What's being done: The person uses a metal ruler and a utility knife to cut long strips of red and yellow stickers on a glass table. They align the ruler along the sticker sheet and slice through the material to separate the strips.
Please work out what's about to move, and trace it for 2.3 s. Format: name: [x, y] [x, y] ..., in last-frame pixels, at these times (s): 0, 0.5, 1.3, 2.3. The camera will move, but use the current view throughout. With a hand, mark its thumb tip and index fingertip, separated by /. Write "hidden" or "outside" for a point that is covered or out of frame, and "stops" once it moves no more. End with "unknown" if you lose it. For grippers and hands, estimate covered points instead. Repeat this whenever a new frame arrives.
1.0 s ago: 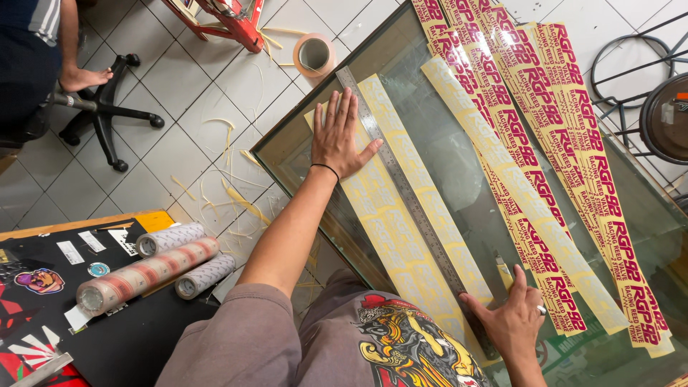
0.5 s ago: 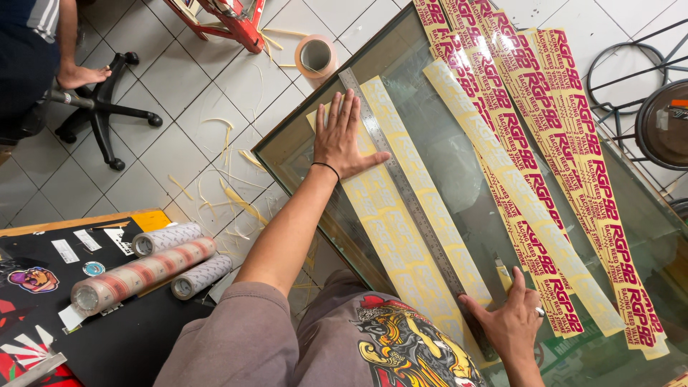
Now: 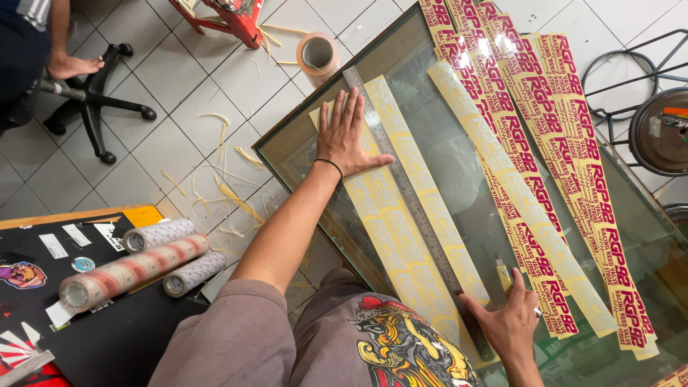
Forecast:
yellow utility knife: [503, 275] [387, 95] [405, 163] [406, 159]
left hand: [393, 160]/[360, 96] [394, 164]/[362, 102] [395, 161]/[364, 99] [425, 225]/[392, 161]
right hand: [462, 299]/[516, 270] [395, 117]/[392, 100] [418, 185]/[409, 164] [424, 172]/[409, 160]

